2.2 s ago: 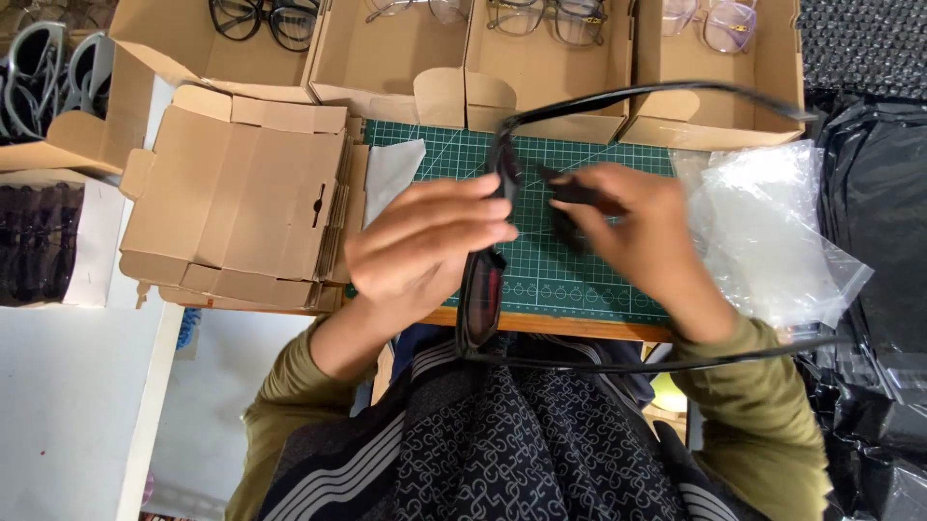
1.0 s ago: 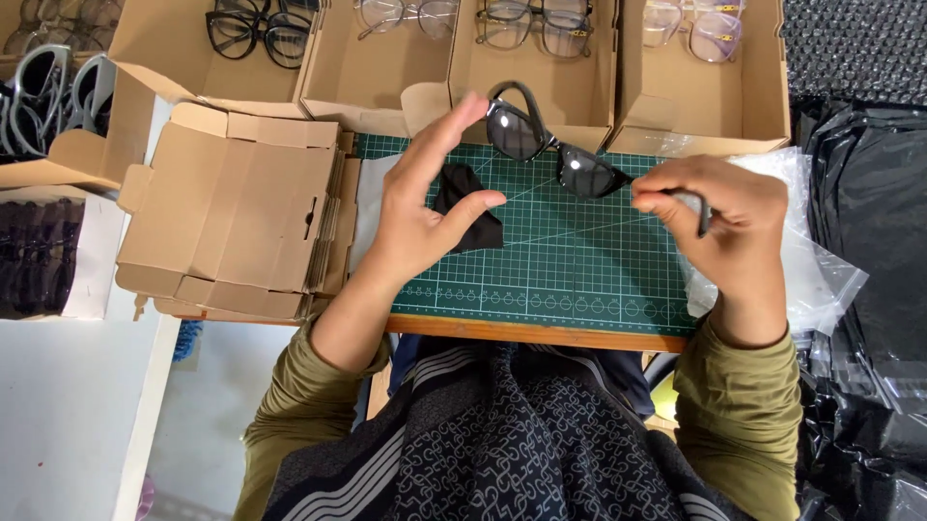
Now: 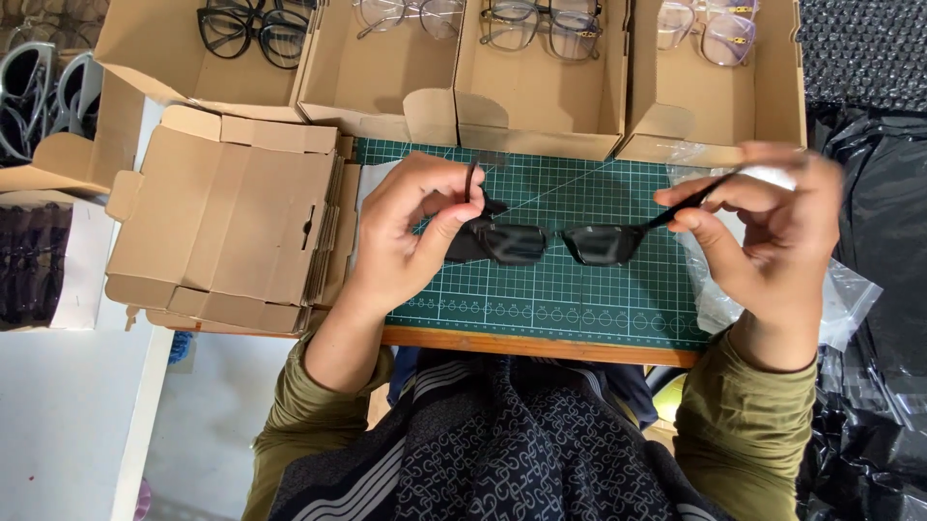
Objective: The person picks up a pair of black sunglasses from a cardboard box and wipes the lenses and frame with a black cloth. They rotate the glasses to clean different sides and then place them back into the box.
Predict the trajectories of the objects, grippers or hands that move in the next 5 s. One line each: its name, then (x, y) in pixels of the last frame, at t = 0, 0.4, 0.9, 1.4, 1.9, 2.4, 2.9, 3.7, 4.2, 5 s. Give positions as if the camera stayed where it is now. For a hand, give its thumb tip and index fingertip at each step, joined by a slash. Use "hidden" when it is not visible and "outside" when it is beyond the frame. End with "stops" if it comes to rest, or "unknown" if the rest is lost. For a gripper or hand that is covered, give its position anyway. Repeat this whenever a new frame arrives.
black sunglasses: (556, 239) (566, 256) (571, 173) (591, 258) (570, 254) (556, 193) (572, 168) (552, 158) (531, 267) (570, 243)
left hand: (468, 203)/(462, 174) (457, 179)/(472, 155) (438, 155)/(462, 146) (444, 202)/(465, 189) (466, 196)/(465, 149) (456, 182)/(475, 163) (490, 215)/(504, 212) (560, 274)/(565, 259) (461, 191)/(446, 141) (452, 176)/(467, 140)
right hand: (682, 212)/(737, 164) (677, 193)/(649, 168) (645, 193)/(632, 179) (687, 222)/(676, 189) (690, 199)/(678, 165) (673, 186)/(702, 205) (679, 166)/(729, 176) (574, 269)/(570, 259) (677, 256)/(657, 253) (641, 180)/(642, 160)

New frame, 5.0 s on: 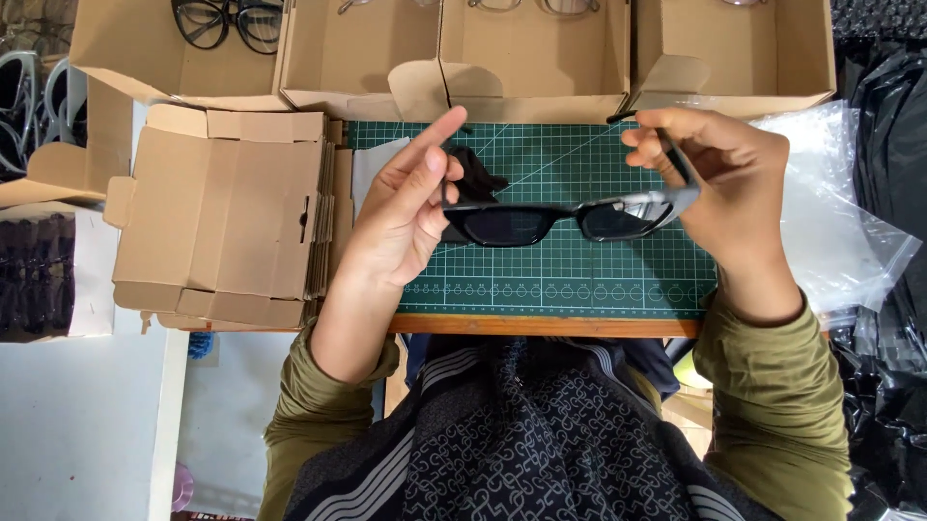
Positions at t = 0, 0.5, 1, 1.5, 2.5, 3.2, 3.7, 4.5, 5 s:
black sunglasses: (568, 219) (563, 221) (566, 230) (540, 213) (575, 146) (572, 184) (561, 200) (550, 200) outside
left hand: (437, 156)/(452, 116) (440, 157)/(452, 116) (441, 161)/(453, 115) (447, 175)/(445, 146) (491, 214)/(499, 203) (500, 198)/(485, 165) (521, 203)/(544, 190) (538, 217)/(533, 177) (745, 248)/(775, 217)
right hand: (641, 144)/(641, 122) (640, 144)/(639, 127) (646, 147)/(648, 128) (683, 150)/(691, 135) (648, 197)/(638, 200) (579, 177)/(566, 190) (543, 197)/(544, 202) (559, 221)/(584, 186) outside

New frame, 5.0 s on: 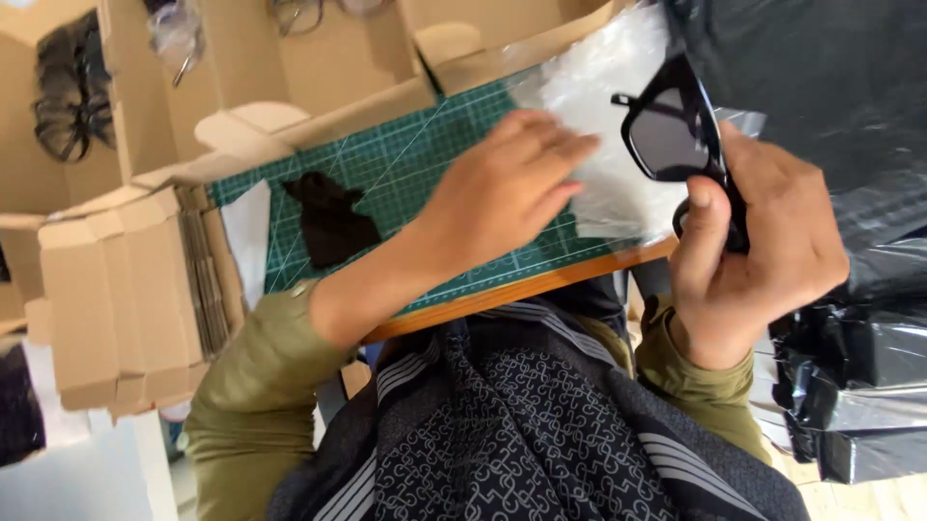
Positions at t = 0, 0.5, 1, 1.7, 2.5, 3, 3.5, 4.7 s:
black sunglasses: (695, 156) (690, 132) (724, 156) (518, 200) (455, 207) (430, 238) (429, 218) (614, 152)
clear plastic sleeve: (623, 130) (620, 94) (597, 106) (378, 208) (348, 236) (400, 245) (411, 217) (607, 143)
left hand: (577, 182)/(593, 143) (712, 138)/(754, 113) (622, 56)/(657, 32) (403, 202)/(417, 172) (410, 240)/(425, 192) (451, 239)/(479, 169) (447, 194)/(468, 167) (591, 29)/outside
right hand: (700, 178)/(716, 127) (700, 144)/(711, 118) (736, 175)/(771, 132) (536, 218)/(556, 183) (466, 230)/(488, 170) (485, 193)/(514, 174) (485, 201)/(516, 178) (637, 158)/(687, 130)

